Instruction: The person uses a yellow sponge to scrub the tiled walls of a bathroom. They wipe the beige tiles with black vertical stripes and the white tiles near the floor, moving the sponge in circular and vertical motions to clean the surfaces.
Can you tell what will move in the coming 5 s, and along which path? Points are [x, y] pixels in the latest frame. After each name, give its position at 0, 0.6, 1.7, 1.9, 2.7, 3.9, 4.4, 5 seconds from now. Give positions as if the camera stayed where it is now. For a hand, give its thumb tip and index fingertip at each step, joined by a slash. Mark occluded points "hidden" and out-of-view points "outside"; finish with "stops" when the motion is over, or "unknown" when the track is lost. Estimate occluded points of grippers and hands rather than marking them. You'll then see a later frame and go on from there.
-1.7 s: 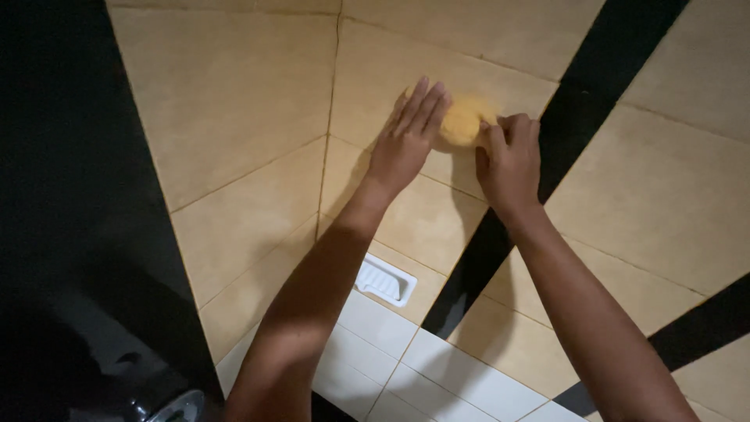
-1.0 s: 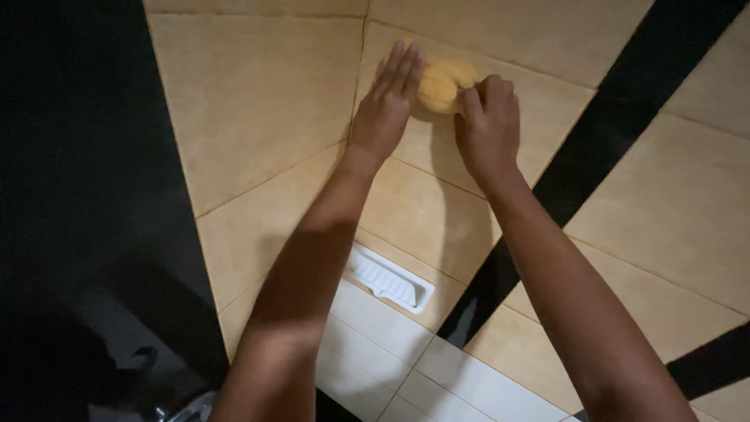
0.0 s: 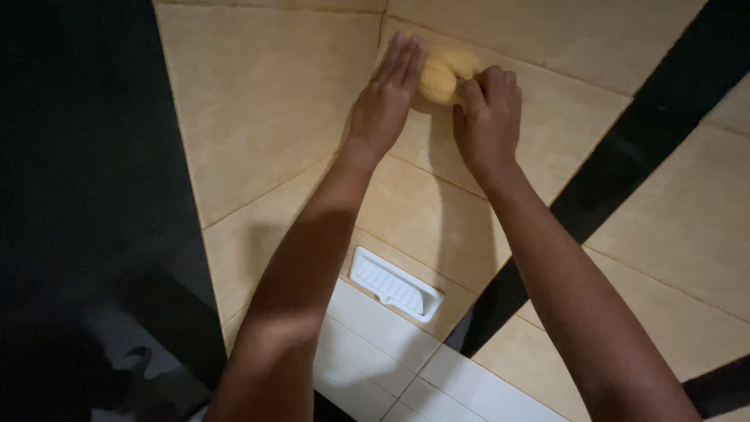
yellow sponge: [441, 73] [421, 58] [397, 217] [390, 230] [384, 274] [604, 259] [641, 254] [649, 256]
left hand: [400, 85]/[421, 44] [379, 75]/[399, 34] [367, 223]/[383, 196] [364, 237]/[380, 212] [361, 286]/[375, 260] [572, 264]/[597, 247] [616, 264]/[648, 249] [617, 263]/[650, 250]
right hand: [464, 99]/[463, 87] [444, 89]/[438, 71] [412, 243]/[409, 229] [407, 259]/[405, 245] [399, 296]/[395, 292] [642, 277]/[642, 284] [656, 293]/[676, 287] [625, 274]/[660, 254]

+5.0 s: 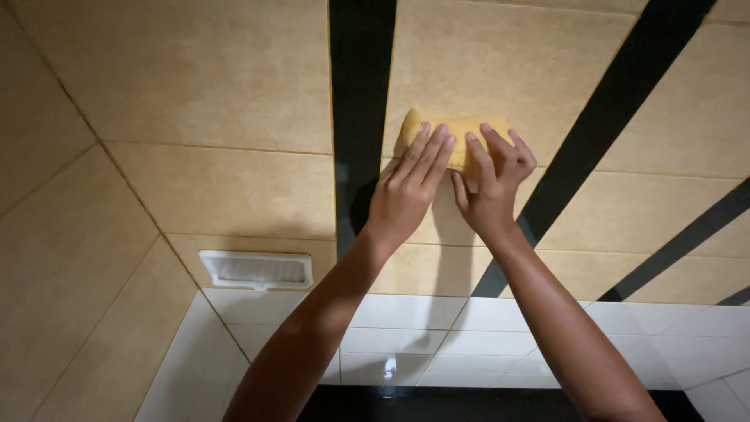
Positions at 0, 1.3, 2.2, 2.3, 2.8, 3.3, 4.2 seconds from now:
yellow sponge: [459, 140] [438, 160] [450, 182] [449, 181] [439, 184] [424, 215] [438, 200]
left hand: [437, 157]/[457, 136] [429, 177]/[438, 163] [443, 211]/[451, 184] [448, 225]/[449, 197] [428, 207]/[429, 176] [398, 234]/[404, 222] [414, 209]/[421, 194]
right hand: [450, 161]/[467, 134] [445, 171]/[441, 165] [454, 195]/[456, 189] [450, 195]/[454, 188] [440, 195]/[441, 187] [421, 238]/[429, 215] [435, 214]/[446, 199]

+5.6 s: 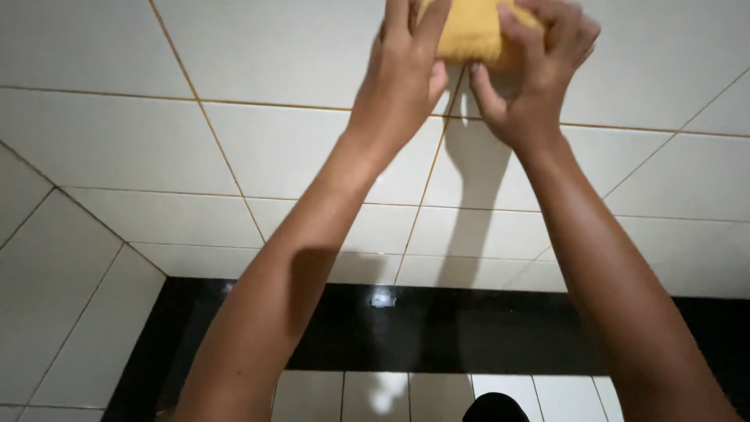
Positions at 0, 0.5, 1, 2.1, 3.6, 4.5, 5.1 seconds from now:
yellow sponge: [475, 26] [430, 170] [468, 45] [472, 113] [453, 185] [418, 187] [402, 233]
left hand: [429, 65]/outside [406, 191]/[409, 164] [353, 110]/[366, 29] [398, 91]/[425, 17] [421, 171]/[420, 162] [415, 191]/[390, 186] [385, 232]/[374, 236]
right hand: [474, 62]/[499, 16] [431, 186]/[437, 170] [467, 58]/[488, 37] [473, 126]/[483, 116] [453, 200]/[458, 188] [416, 204]/[418, 189] [422, 232]/[426, 248]

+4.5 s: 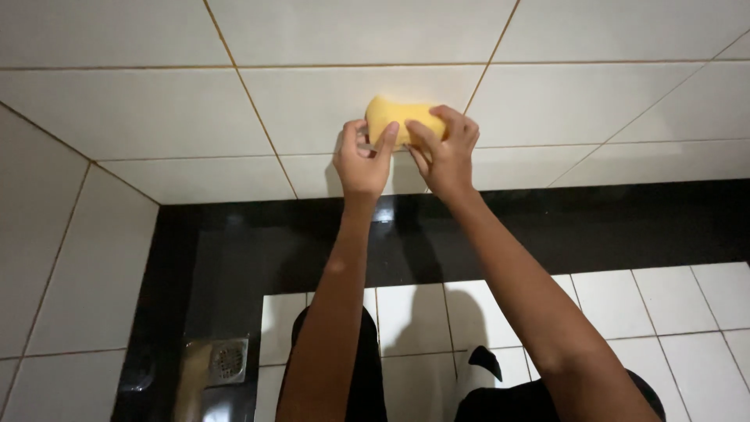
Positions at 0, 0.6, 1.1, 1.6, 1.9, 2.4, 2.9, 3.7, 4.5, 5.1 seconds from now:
yellow sponge: [405, 121] [392, 175] [418, 136] [410, 186] [411, 198] [441, 211] [458, 211] [465, 224] [479, 221] [433, 225]
left hand: [402, 127]/[372, 122] [372, 175]/[360, 180] [392, 137]/[376, 136] [392, 187]/[380, 187] [398, 197]/[384, 200] [363, 182]/[333, 189] [336, 195]/[312, 194] [310, 204]/[261, 215] [313, 205]/[265, 217] [313, 203]/[281, 208]
right hand: [405, 142]/[406, 123] [415, 172]/[421, 188] [447, 131]/[455, 146] [430, 183]/[438, 186] [413, 195]/[442, 202] [443, 206]/[470, 216] [464, 208]/[480, 213] [467, 221]/[490, 228] [476, 217]/[506, 221] [429, 223]/[459, 226]

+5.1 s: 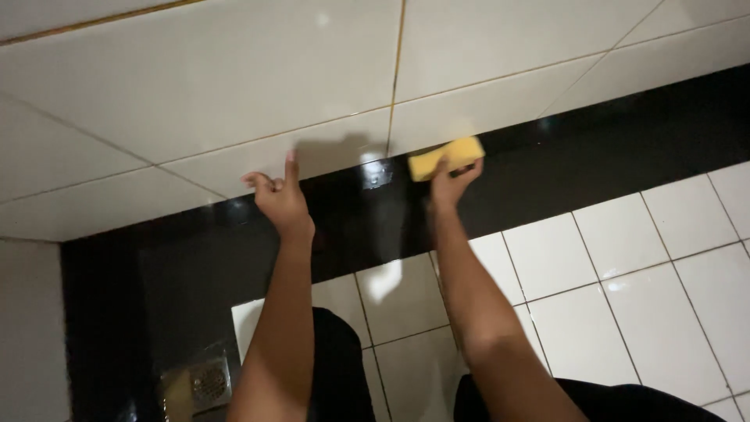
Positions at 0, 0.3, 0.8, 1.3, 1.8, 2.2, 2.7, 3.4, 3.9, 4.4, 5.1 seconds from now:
yellow sponge: [445, 158] [387, 175] [377, 111] [390, 150] [387, 167] [366, 156] [280, 62] [335, 138] [223, 41] outside outside
left hand: [289, 157]/[257, 167] [274, 162]/[290, 165] [331, 151]/[311, 134] [332, 160]/[320, 144] [315, 159]/[303, 152] [311, 168]/[295, 162] [271, 135]/[251, 126] [255, 149]/[249, 144] [286, 121]/[268, 112] [309, 123]/[293, 112] [369, 137]/[356, 126]
right hand: [441, 156]/[478, 156] [385, 169]/[420, 177] [373, 106]/[423, 117] [390, 148]/[429, 155] [387, 166]/[419, 172] [366, 149]/[380, 153] [270, 77]/[328, 35] [337, 142]/[314, 145] [249, 42]/[190, 45] outside unknown

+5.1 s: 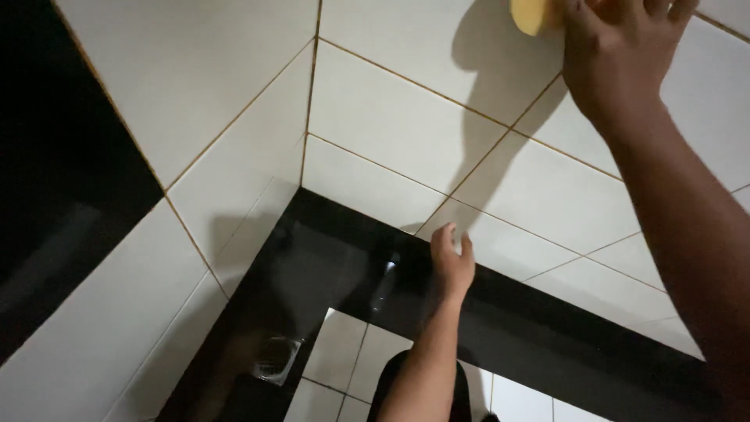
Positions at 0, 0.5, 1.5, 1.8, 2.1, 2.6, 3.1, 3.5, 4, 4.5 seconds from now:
yellow sponge: [488, 58] [466, 75] [428, 10] [422, 86] [418, 136] [383, 58] [414, 170] [383, 155] [374, 167] [369, 169]
left hand: [464, 237]/[456, 225] [449, 210]/[438, 195] [440, 203]/[430, 189] [434, 202]/[424, 186] [423, 197]/[414, 184] [411, 180]/[405, 170] [410, 200]/[404, 196] [396, 174]/[376, 172] [383, 174]/[342, 171] [374, 172]/[349, 166]

